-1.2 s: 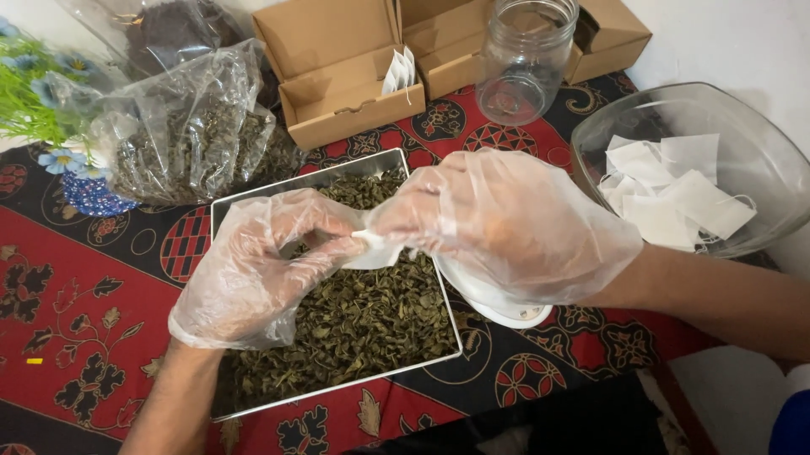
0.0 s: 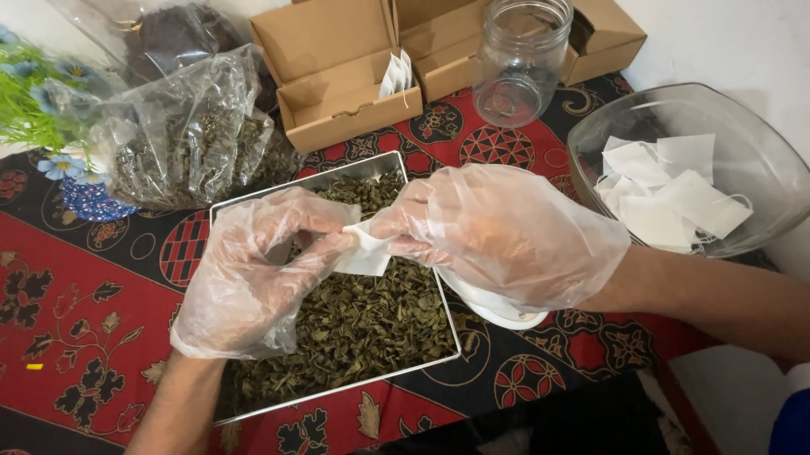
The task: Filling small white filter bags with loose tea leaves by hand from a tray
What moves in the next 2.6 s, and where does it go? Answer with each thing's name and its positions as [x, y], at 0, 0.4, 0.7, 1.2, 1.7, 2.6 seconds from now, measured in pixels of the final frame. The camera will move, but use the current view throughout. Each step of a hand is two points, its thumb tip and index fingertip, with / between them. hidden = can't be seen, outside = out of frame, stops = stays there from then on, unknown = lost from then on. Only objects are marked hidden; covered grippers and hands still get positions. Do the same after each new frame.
small white filter bag: [364, 249] [369, 253] [370, 247] [364, 242] [360, 233] [373, 226]
left hand: [352, 240]/[355, 238] [357, 246]/[364, 230] [353, 241]/[359, 239] [361, 267]/[382, 254] [365, 250]/[382, 246] [370, 238]/[373, 227]
right hand: [412, 234]/[396, 225] [441, 190]/[403, 217] [418, 241]/[400, 241] [433, 233]/[403, 232] [417, 228]/[373, 222] [416, 223]/[394, 212]

